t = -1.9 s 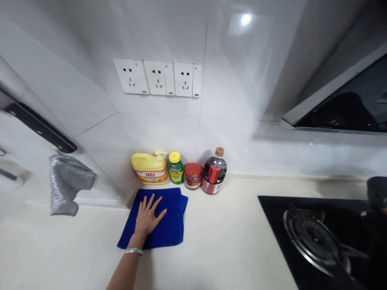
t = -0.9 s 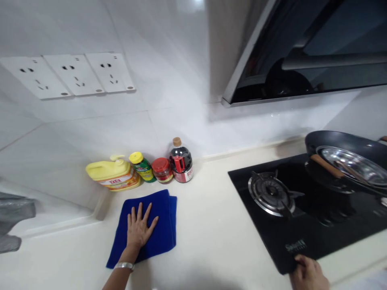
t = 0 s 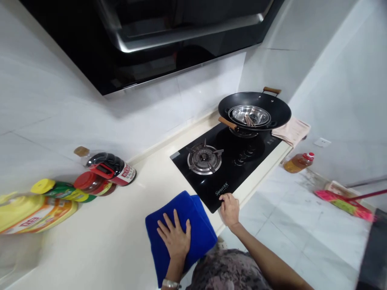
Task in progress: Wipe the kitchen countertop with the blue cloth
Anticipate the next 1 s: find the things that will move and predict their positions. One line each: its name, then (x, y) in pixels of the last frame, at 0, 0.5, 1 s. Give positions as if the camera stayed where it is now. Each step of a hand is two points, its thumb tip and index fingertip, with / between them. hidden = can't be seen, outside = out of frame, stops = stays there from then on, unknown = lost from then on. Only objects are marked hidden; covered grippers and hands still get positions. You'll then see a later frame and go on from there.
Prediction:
blue cloth: (179, 234) (179, 227) (178, 220)
left hand: (185, 221)/(174, 211) (182, 216)/(172, 206) (197, 217)/(196, 203)

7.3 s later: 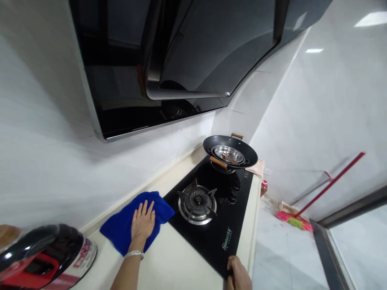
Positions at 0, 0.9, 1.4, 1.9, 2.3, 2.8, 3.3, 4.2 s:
blue cloth: (137, 222) outside outside outside (138, 288) (138, 233) (139, 238) outside
left hand: (153, 211)/(152, 201) outside/(212, 282) unknown
right hand: (233, 278)/(228, 270) (238, 277)/(232, 272) (237, 286)/(230, 277) (235, 288)/(227, 282) (235, 288)/(227, 282) unknown

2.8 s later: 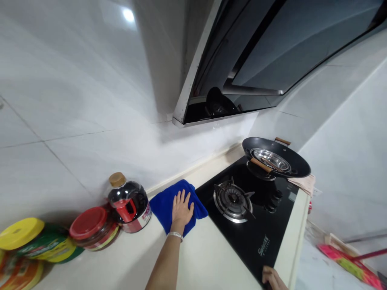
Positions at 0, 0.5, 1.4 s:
blue cloth: (178, 208) (179, 212) outside
left hand: (191, 203)/(189, 193) (192, 210)/(191, 198) outside

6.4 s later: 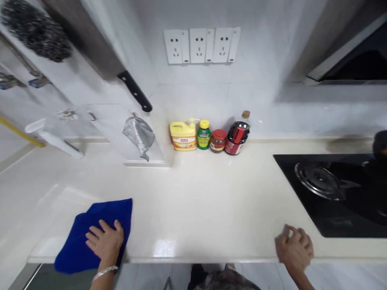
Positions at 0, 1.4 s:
right hand: (285, 236)/(289, 227) outside/(333, 282)

